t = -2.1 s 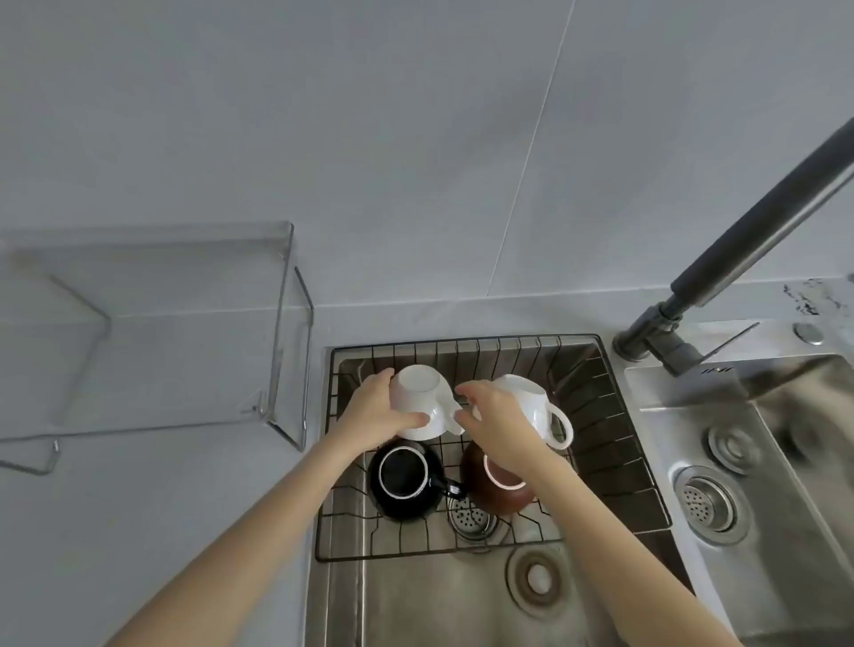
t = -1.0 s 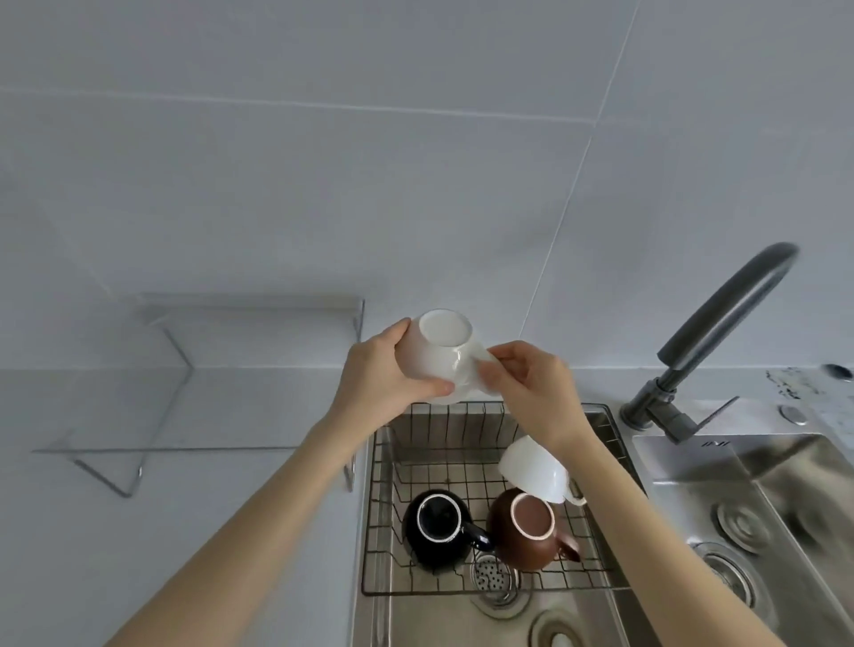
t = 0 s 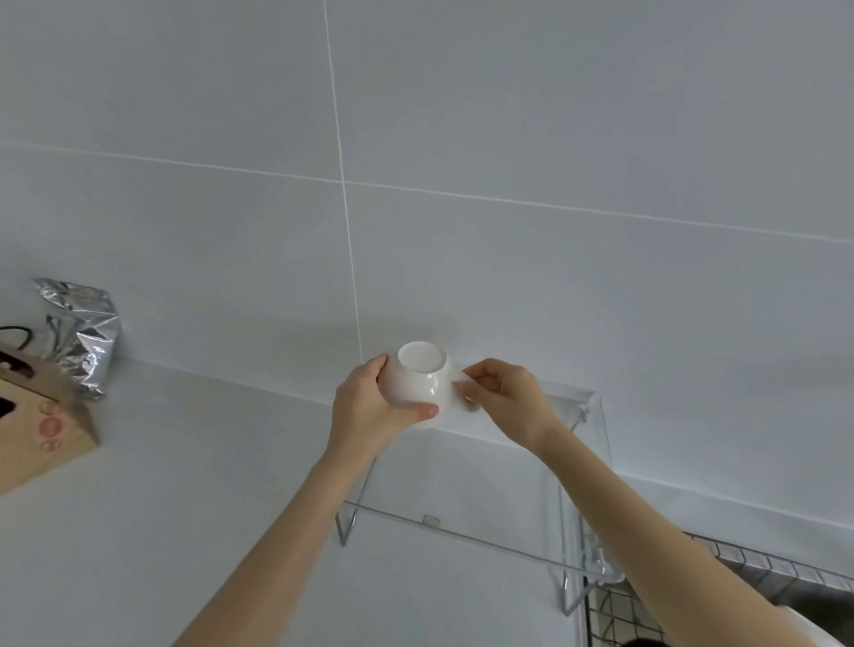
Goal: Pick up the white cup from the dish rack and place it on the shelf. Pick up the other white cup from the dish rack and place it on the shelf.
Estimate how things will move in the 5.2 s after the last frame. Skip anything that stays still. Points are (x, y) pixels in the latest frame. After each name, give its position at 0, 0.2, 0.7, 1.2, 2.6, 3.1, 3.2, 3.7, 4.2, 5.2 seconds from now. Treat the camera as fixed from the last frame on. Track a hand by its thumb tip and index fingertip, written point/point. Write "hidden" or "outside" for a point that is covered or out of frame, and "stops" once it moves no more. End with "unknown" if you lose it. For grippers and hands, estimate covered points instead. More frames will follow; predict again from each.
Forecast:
white ceramic cup: (813, 630) (813, 630) (813, 630) (813, 630) outside outside outside (807, 572) (670, 430) (521, 407)
left hand: (442, 411)/(400, 361) (434, 405)/(387, 361) (431, 404)/(384, 363) (434, 409)/(382, 364) (817, 645)/(775, 599) outside/(767, 611) outside/(772, 615) (834, 595)/(782, 534) (707, 468)/(658, 423) (537, 435)/(510, 403)
right hand: (461, 383)/(459, 385) (453, 378)/(449, 378) (451, 383)/(447, 378) (453, 382)/(444, 370) outside outside outside outside (748, 444)/(735, 448) (568, 413)/(555, 407)

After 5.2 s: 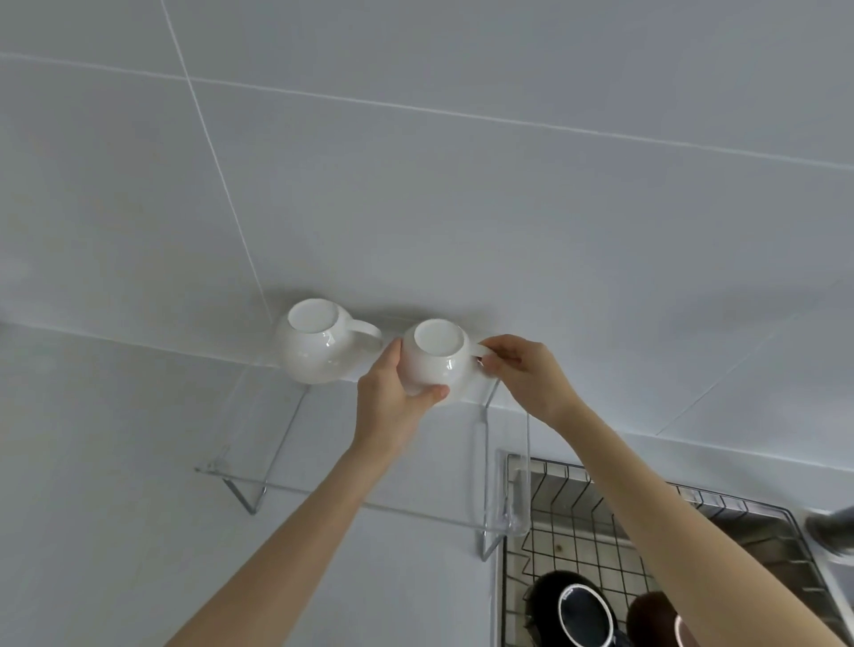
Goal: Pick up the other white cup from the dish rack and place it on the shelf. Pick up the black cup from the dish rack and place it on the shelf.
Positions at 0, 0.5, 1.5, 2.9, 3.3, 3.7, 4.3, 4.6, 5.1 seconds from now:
black ceramic cup: (571, 612) (571, 612) (572, 620) (551, 450) (353, 413) (309, 423) (294, 417) (291, 418) (279, 415)
left hand: (450, 388)/(423, 355) (446, 390)/(423, 354) outside/(601, 568) (599, 556)/(559, 390) (331, 485)/(347, 363) (270, 475)/(308, 390) (255, 466)/(290, 378) (252, 470)/(290, 381) (554, 527)/(551, 433)
right hand: (485, 362)/(473, 356) (485, 366)/(475, 351) (650, 631)/(632, 597) (659, 489)/(657, 469) (406, 422)/(408, 410) (342, 429)/(346, 418) (324, 425)/(331, 412) (322, 429)/(327, 412) (570, 485)/(565, 437)

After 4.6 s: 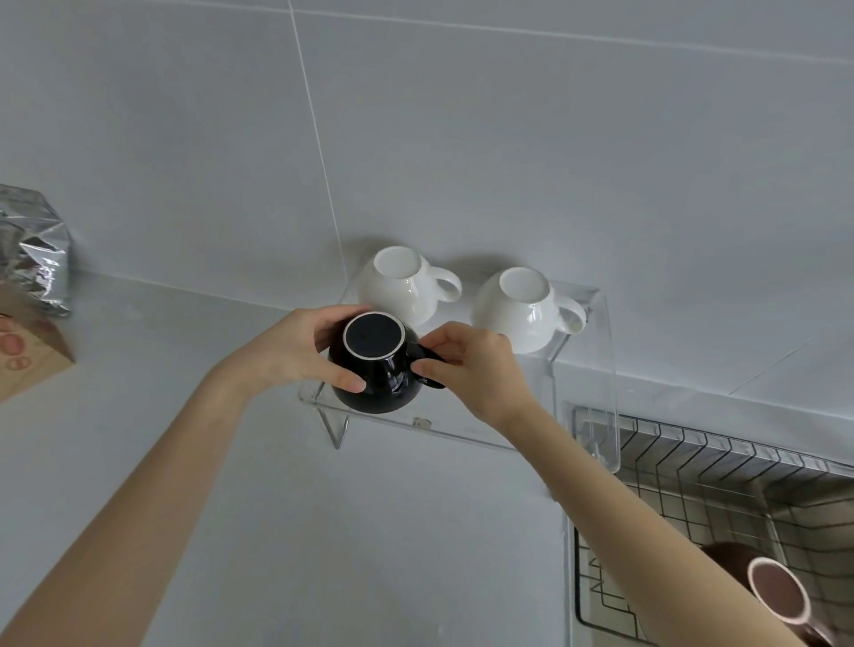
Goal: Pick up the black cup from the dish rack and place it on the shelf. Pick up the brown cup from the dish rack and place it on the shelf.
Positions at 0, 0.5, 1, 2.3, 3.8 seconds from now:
brown ceramic cup: (758, 586) (758, 586) (758, 586) (802, 471) (520, 393)
left hand: (359, 400)/(387, 322) (664, 459)/(655, 374) (779, 617)/(767, 527) (782, 516)/(769, 396) (516, 429)/(518, 361)
right hand: (418, 367)/(421, 352) (677, 423)/(671, 377) outside/(853, 581) outside (565, 409)/(571, 389)

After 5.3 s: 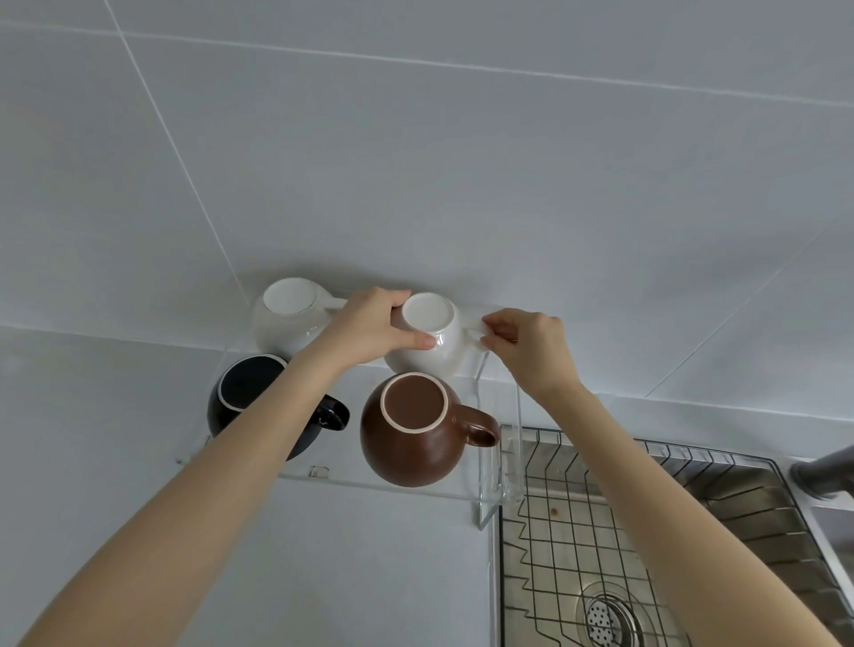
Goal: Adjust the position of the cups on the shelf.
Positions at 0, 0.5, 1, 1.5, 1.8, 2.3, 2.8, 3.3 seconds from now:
left hand: (441, 344)/(423, 326) (318, 375)/(333, 288) (239, 447)/(259, 363) (229, 445)/(255, 361) (223, 451)/(248, 369) stops
right hand: (490, 337)/(485, 327) (377, 356)/(362, 347) (325, 399)/(329, 395) (325, 397)/(325, 398) (322, 400)/(322, 398) stops

